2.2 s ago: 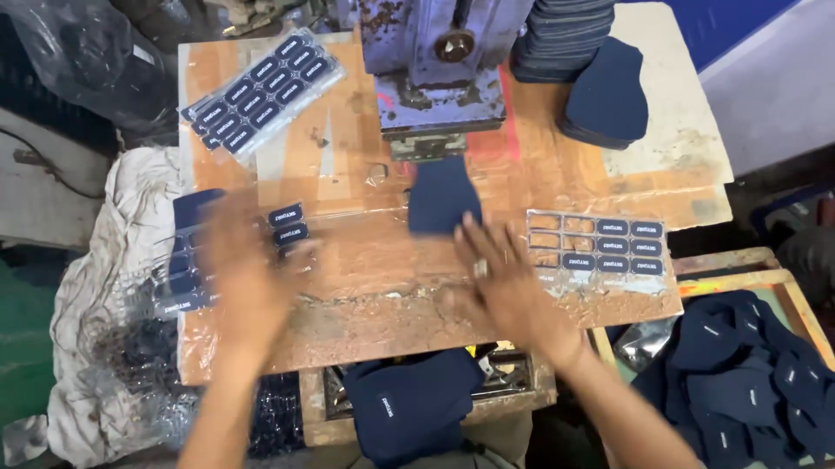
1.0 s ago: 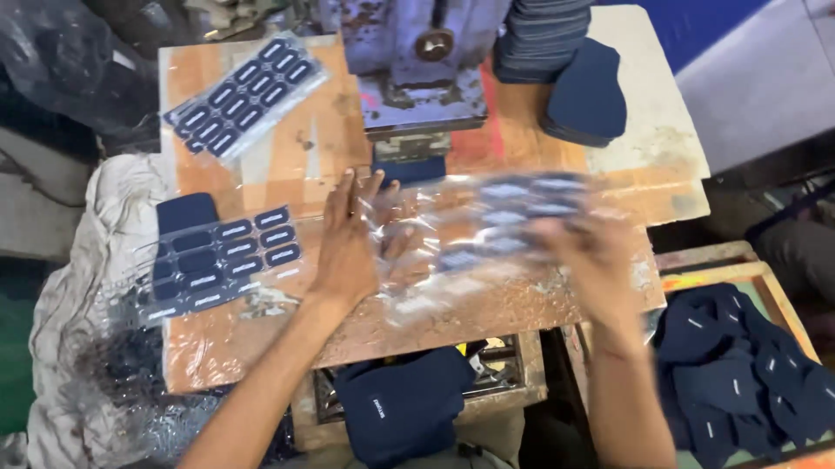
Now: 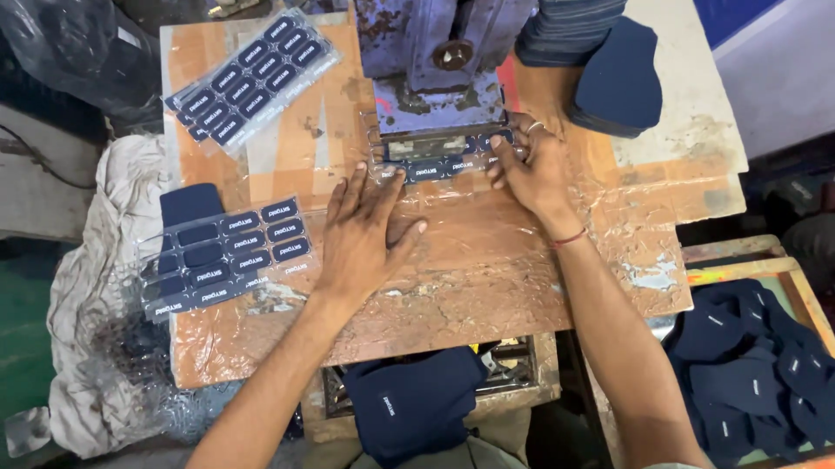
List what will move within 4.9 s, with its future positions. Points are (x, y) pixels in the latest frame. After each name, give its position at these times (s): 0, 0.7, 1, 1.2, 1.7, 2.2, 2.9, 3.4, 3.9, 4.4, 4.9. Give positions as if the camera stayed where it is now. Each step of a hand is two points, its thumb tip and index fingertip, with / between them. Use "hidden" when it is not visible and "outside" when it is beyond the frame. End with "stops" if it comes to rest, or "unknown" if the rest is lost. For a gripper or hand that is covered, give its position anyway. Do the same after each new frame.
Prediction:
clear sheet of navy labels: (441, 159) (451, 155) (451, 155) (451, 155) (451, 155) (451, 155) (431, 151) (293, 249) (241, 259) stops
clear sheet of navy labels: (227, 258) (227, 258) (238, 322) (401, 244) (416, 284) (583, 205) (591, 231) (591, 231) (591, 231) (590, 234) (416, 198)
navy fabric piece: (193, 237) (193, 237) (180, 304) (355, 223) (394, 223) (424, 272) (417, 416) stops
navy fabric piece: (425, 163) (425, 163) (425, 163) (425, 163) (425, 163) (425, 163) (410, 156) (254, 231) (209, 237) stops
navy fabric piece: hidden hidden hidden hidden hidden hidden hidden (624, 83) (421, 162) stops
left hand: (422, 224)/(398, 171) (237, 261)/(169, 222) (235, 343)/(209, 305) (390, 263)/(364, 213) (395, 268)/(360, 184) (396, 292)/(393, 231) (415, 162)/(373, 99) (268, 272)/(211, 216) (414, 217)/(400, 168) (409, 217)/(398, 177) (425, 242)/(402, 179)
right hand: (495, 138)/(496, 121) (549, 214)/(554, 186) (488, 301)/(498, 247) (429, 266)/(426, 239) (462, 310)/(449, 292) (622, 212)/(643, 193) (630, 177)/(678, 132) (665, 150)/(676, 132) (441, 218)/(448, 163) (629, 232)/(701, 206) (491, 210)/(487, 199)

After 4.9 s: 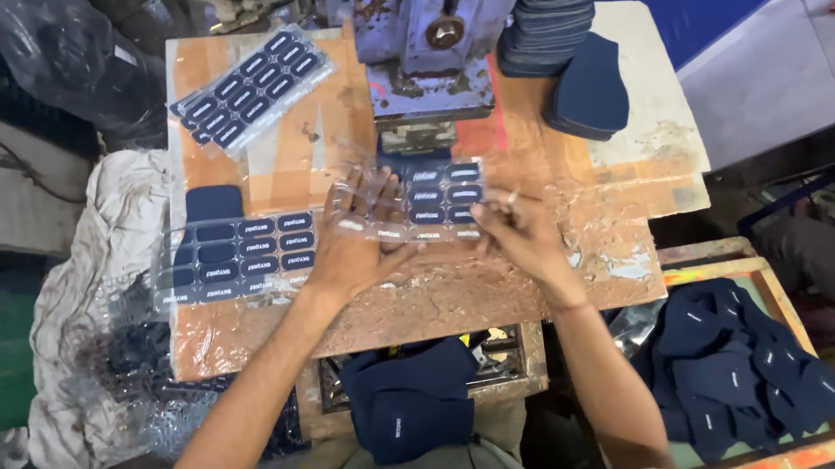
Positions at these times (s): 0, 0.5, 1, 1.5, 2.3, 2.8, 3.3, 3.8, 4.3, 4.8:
clear sheet of navy labels: (240, 257) (240, 257) (240, 257) (240, 257) (351, 341) (561, 244) (566, 213) (581, 241) stops
clear sheet of navy labels: (407, 199) (401, 185) (401, 185) (400, 178) (400, 178) (400, 178) (400, 178) (406, 192) (265, 303) (233, 290)
navy fabric piece: (211, 238) (211, 238) (211, 238) (211, 238) (370, 223) (370, 225) (407, 414) stops
navy fabric piece: (415, 156) (415, 156) (415, 156) (415, 156) (415, 156) (415, 156) (415, 156) (412, 176) (249, 233) (236, 233)
navy fabric piece: hidden hidden hidden hidden hidden hidden hidden hidden (591, 100) (417, 168)
left hand: (416, 242)/(393, 182) (383, 210)/(387, 178) (384, 215)/(390, 187) (310, 250)/(266, 199) (385, 252)/(359, 218) (376, 270)/(348, 194) (381, 325)/(378, 277) (414, 174)/(396, 128) (264, 283)/(242, 242) (408, 230)/(394, 182)
right hand: (479, 211)/(474, 201) (458, 189)/(467, 147) (459, 184)/(468, 145) (502, 228)/(505, 193) (404, 355)/(390, 331) (588, 251)/(588, 252) (607, 218)/(620, 204) (603, 169)/(638, 120) (636, 141)/(634, 136) (426, 223)/(439, 172)

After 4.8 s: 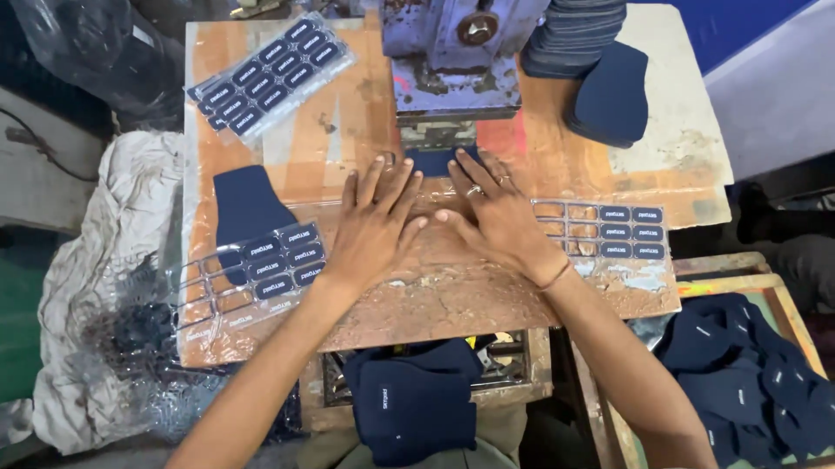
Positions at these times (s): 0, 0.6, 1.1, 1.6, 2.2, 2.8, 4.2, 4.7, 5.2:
clear sheet of navy labels: (599, 238) (597, 240) (442, 211) (416, 183) (419, 174) (415, 175) stops
clear sheet of navy labels: (250, 276) (250, 276) (250, 276) (250, 276) (250, 276) (250, 276) (358, 331) (372, 297) (484, 277)
navy fabric piece: (253, 219) (253, 219) (253, 219) (253, 219) (253, 219) (253, 219) (326, 252) (372, 222) (378, 223)
left hand: (423, 222)/(412, 173) (426, 218)/(410, 172) (426, 232)/(412, 182) (410, 206)/(408, 179) (405, 199)/(407, 175) (401, 196)/(405, 174) (350, 305)/(338, 270) (379, 242)/(350, 196) (365, 251)/(353, 193)
right hand: (442, 215)/(457, 164) (592, 234)/(681, 205) (515, 215)/(505, 211) (478, 195)/(481, 153) (477, 181)/(486, 143) (475, 184)/(485, 145) (425, 301)/(436, 245) (415, 320)/(410, 311) (569, 248)/(569, 249)

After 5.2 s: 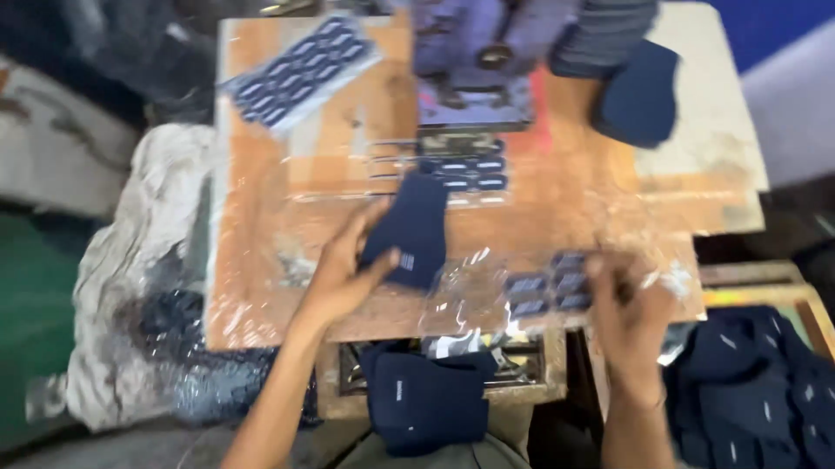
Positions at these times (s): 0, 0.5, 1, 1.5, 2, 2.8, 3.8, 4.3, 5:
clear sheet of navy labels: (437, 169) (437, 169) (422, 199) (317, 265) (283, 261) (283, 261) (283, 261) (283, 261) (233, 294)
clear sheet of navy labels: (511, 289) (574, 228) (619, 262) (619, 262) (619, 262) (662, 289) (443, 173) (441, 176) (442, 181)
navy fabric piece: (411, 232) (436, 402) stops
navy fabric piece: (457, 167) (457, 167) (405, 127) (309, 202) (285, 203) (285, 203) (285, 203) (285, 203) (200, 231)
navy fabric piece: hidden hidden (654, 104) (508, 237) (462, 172) stops
left hand: (398, 257)/(390, 202) (440, 196)/(387, 120) (405, 197)/(397, 135) (302, 269)/(285, 213) (442, 225)/(437, 182) (445, 231)/(444, 189) (434, 206)/(436, 184) (433, 207)/(436, 184) (239, 264)/(205, 250)
right hand: (599, 264)/(598, 265) (646, 234)/(659, 210) (650, 159)/(662, 129) (547, 318)/(528, 292) (475, 232)/(482, 186) (709, 294)/(714, 286) (506, 180)/(514, 155) (507, 180)/(514, 155) (544, 271)/(545, 253)

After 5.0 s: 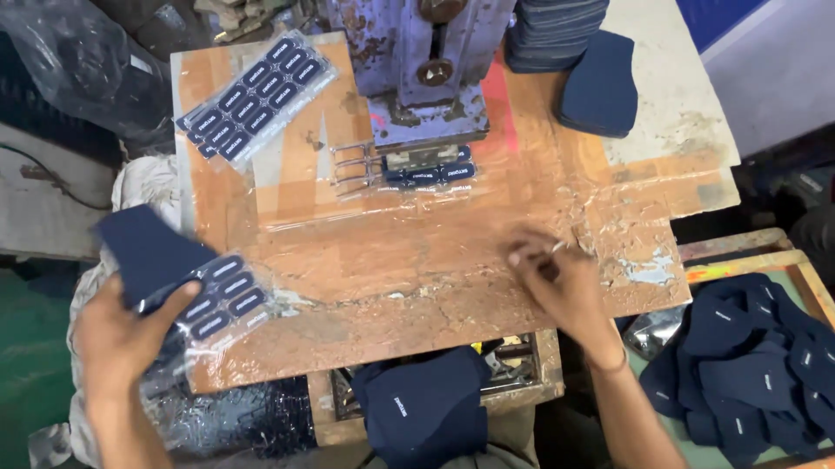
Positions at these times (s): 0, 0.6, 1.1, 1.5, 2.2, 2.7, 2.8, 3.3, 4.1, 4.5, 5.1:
clear sheet of navy labels: (196, 319) (394, 316) (513, 291) (535, 242) (577, 264) (577, 264) (577, 264) (577, 264) (638, 279) (404, 203) (404, 167)
clear sheet of navy labels: (402, 169) (402, 169) (402, 169) (402, 169) (313, 248) (266, 283) (256, 277) stops
navy fabric piece: (154, 257) (385, 256) (409, 294) (393, 418) stops
navy fabric piece: (420, 167) (420, 167) (420, 167) (420, 167) (306, 197) (253, 232) (243, 242) (247, 231) stops
navy fabric piece: hidden hidden hidden hidden (586, 93) (455, 239) (438, 251) (433, 166) stops
left hand: (198, 287)/(161, 276) (391, 241)/(371, 215) (410, 271)/(399, 244) (389, 268)/(350, 221) (322, 245)/(303, 181) (275, 284)/(249, 225) (274, 280)/(221, 221) (419, 226)/(407, 180) (418, 222)/(403, 180) (428, 239)/(399, 177) (396, 206)/(396, 199)
right hand: (515, 257)/(515, 238) (428, 267)/(414, 256) (586, 259)/(588, 260) (605, 209)/(613, 191) (598, 140)/(606, 114) (534, 297)/(533, 262) (458, 342)/(463, 285) (438, 221)/(446, 176) (672, 280)/(699, 274) (488, 219)/(480, 199) (470, 171)/(476, 135)

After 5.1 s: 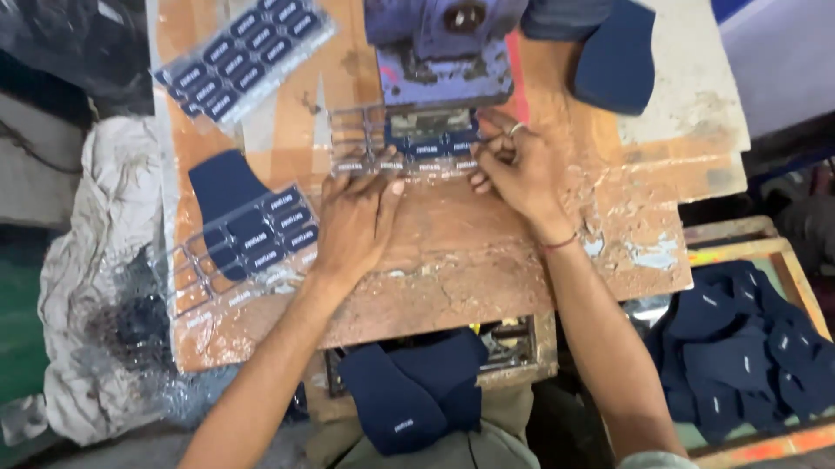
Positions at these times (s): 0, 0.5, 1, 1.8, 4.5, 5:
pile of labelled navy fabric pieces: (415, 388) (415, 388) (415, 388) (416, 384) hidden (513, 261)
left hand: (396, 184)/(395, 175) (408, 192)/(397, 158) (408, 199)/(396, 166) (400, 421)/(353, 380) unknown
right hand: (475, 147)/(483, 108) (476, 149)/(484, 113) (476, 151)/(483, 113) (448, 415)/(482, 333) (517, 306)/(509, 263) (501, 284)/(495, 221)

